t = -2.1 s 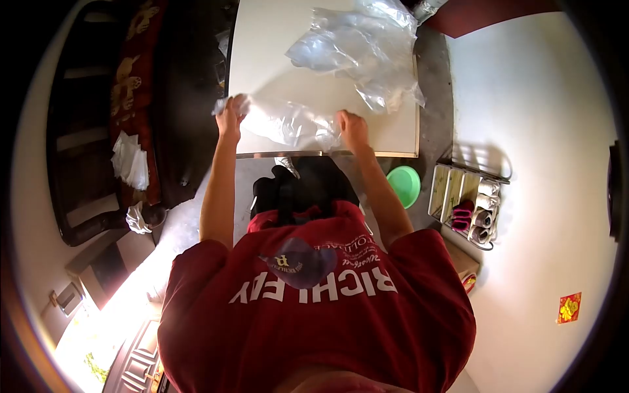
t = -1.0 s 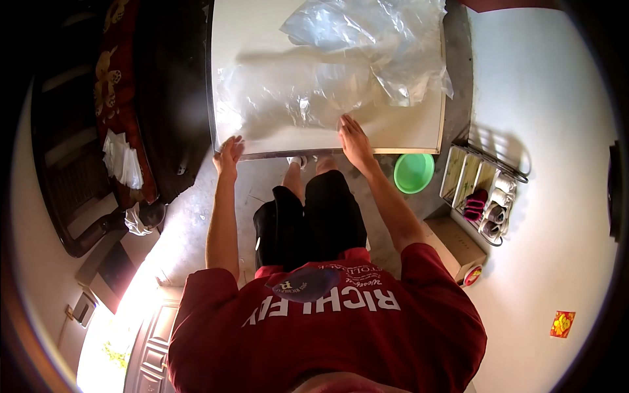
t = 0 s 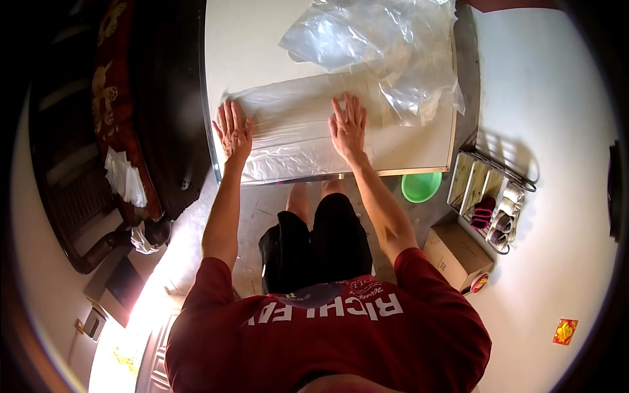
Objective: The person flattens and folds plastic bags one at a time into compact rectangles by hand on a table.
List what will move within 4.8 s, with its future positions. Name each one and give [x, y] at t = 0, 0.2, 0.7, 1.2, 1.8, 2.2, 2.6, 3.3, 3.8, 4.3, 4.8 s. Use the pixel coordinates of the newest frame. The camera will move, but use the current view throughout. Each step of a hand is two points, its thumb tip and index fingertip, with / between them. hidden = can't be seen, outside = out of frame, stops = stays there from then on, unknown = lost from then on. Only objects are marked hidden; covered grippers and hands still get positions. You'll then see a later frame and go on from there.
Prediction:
clear plastic bag: [293, 124] [290, 124] [287, 126] [291, 125] [323, 135] [322, 128] [323, 130] [323, 130] [323, 130] hidden hidden
clear plastic bag: [417, 92] [417, 92] [417, 92] [417, 92] [417, 92] [417, 92] [423, 96] [455, 108] [398, 129] [299, 134] [297, 130]
left hand: [250, 120]/[233, 103] [263, 131]/[247, 114] [254, 143]/[237, 127] [243, 114]/[222, 99] [271, 142]/[255, 123] [268, 150]/[249, 134] [338, 145]/[332, 139] [398, 111]/[397, 114] [322, 161]/[327, 164] [256, 167]/[258, 169] [233, 164]/[237, 164]
right hand: [329, 120]/[335, 99] [320, 127]/[324, 106] [313, 126]/[319, 104] [322, 133]/[329, 112] [351, 161]/[365, 144] [380, 146]/[391, 135] [401, 116]/[398, 120] [432, 129]/[420, 125] [404, 137]/[394, 133] [346, 140]/[341, 144] [342, 137]/[340, 136]

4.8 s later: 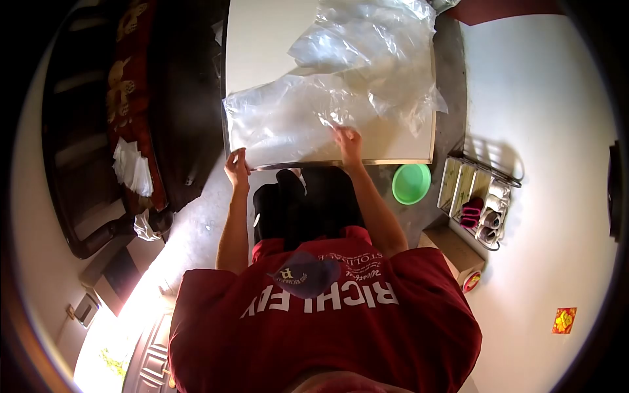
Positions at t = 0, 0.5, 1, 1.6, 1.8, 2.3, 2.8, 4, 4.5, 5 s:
clear plastic bag: [408, 96] [408, 96] [408, 96] [408, 96] [408, 96] [408, 96] [408, 96] [408, 96] [408, 107] [410, 114]
left hand: [243, 149]/[246, 150] [243, 156]/[244, 155] [241, 153]/[240, 156] [265, 112]/[256, 97] [276, 114]/[269, 95] [259, 117]/[248, 102] [250, 136]/[238, 121] [297, 145]/[293, 124] [389, 130]/[393, 107] [378, 122]/[384, 105]
right hand: [336, 128]/[334, 128] [337, 138]/[335, 140] [333, 151]/[336, 156] [330, 126]/[339, 108] [320, 119]/[328, 99] [326, 116]/[337, 97] [330, 139]/[339, 122] [365, 152]/[373, 140] [405, 133]/[417, 132] [411, 132]/[410, 138]

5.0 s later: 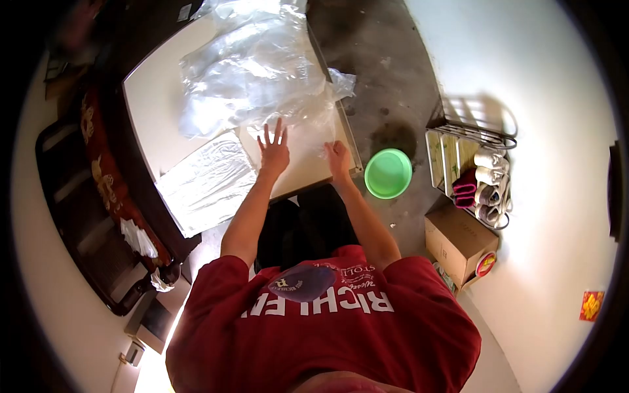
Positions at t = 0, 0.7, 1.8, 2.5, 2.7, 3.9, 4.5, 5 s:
clear plastic bag: [307, 130] [280, 168] [225, 218] [209, 216] [188, 220] [213, 184] stops
left hand: [284, 150]/[285, 129] [292, 194]/[281, 165] [202, 252]/[207, 237] [178, 236]/[183, 226] [155, 233]/[160, 225] [191, 221]/[195, 220] [187, 219]/[186, 219] [193, 212]/[192, 215]
right hand: [326, 144]/[329, 150] [293, 203]/[295, 188] [257, 224]/[253, 221] [222, 203]/[224, 203] [204, 201]/[205, 201] [256, 192]/[256, 196] [262, 195]/[273, 207] [178, 186]/[175, 175]

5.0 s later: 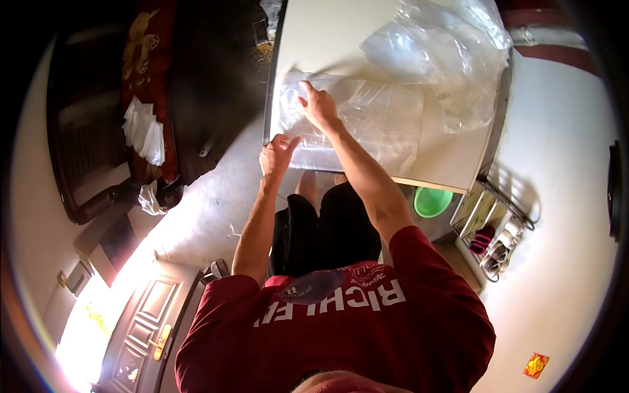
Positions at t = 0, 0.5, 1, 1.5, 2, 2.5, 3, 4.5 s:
left hand: [298, 139]/[285, 140] [288, 148]/[284, 150] [276, 145]/[269, 140] [329, 125]/[333, 103] [328, 116]/[334, 97] [318, 110]/[311, 88] [294, 119]/[286, 99] [291, 126]/[281, 107]
right hand: [299, 97]/[302, 82] [305, 88]/[307, 85] [312, 93]/[317, 87] [359, 137]/[370, 120] [358, 114]/[365, 96] [363, 127]/[377, 107] [381, 146]/[394, 133] [384, 142]/[398, 128]

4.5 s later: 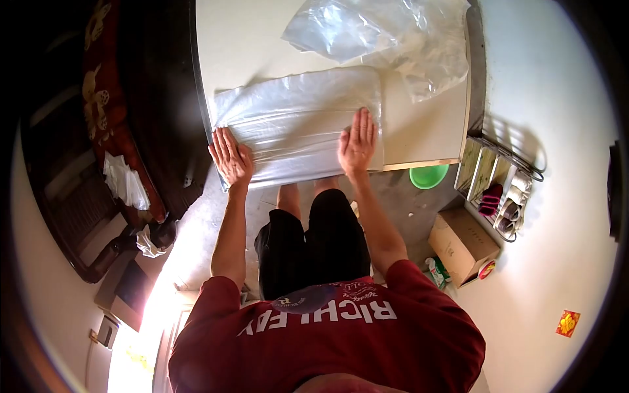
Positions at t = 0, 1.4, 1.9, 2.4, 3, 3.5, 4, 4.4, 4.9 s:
left hand: [241, 145]/[224, 129] [262, 136]/[248, 115] [254, 155]/[239, 137] [266, 129]/[252, 109] [249, 102]/[232, 83] [241, 172]/[225, 165] [243, 160]/[229, 162] [239, 158]/[231, 167] [241, 171]/[241, 176]
right hand: [345, 131]/[356, 112] [361, 132]/[375, 115] [333, 155]/[346, 136] [309, 131]/[316, 108] [346, 101]/[361, 83] [374, 165]/[386, 162] [371, 149]/[383, 151] [370, 152]/[377, 159] [374, 160]/[376, 165]

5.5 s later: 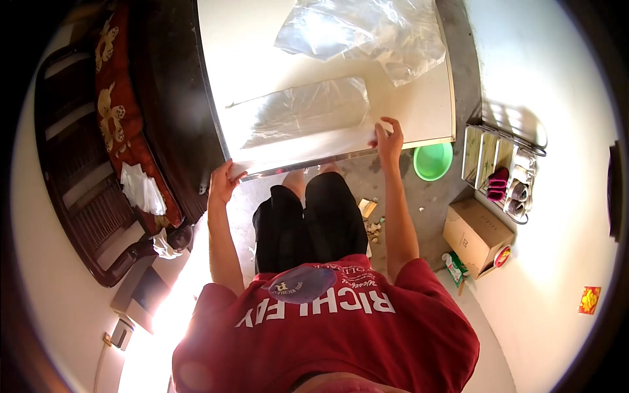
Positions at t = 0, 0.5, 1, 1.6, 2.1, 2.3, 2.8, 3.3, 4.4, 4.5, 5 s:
clear plastic bag: [300, 120] [296, 109] [292, 106] [297, 109] [298, 109] [299, 111] [288, 115] [263, 118] [261, 120] stops
left hand: [229, 160]/[236, 162] [222, 134]/[229, 134] [219, 125]/[227, 125] [269, 117]/[263, 98] [259, 124]/[246, 108] [293, 137]/[285, 116] [290, 145]/[282, 125] [274, 167]/[272, 159] [263, 138]/[252, 122] [263, 140]/[252, 124] [267, 125]/[258, 108]
right hand: [378, 124]/[380, 121] [361, 85]/[361, 86] [355, 80]/[366, 81] [317, 112]/[320, 93] [358, 116]/[377, 106] [353, 119]/[368, 118] [329, 117]/[335, 122] [232, 134]/[240, 131] [298, 134]/[299, 129] [299, 136]/[300, 136] [269, 126]/[269, 106]

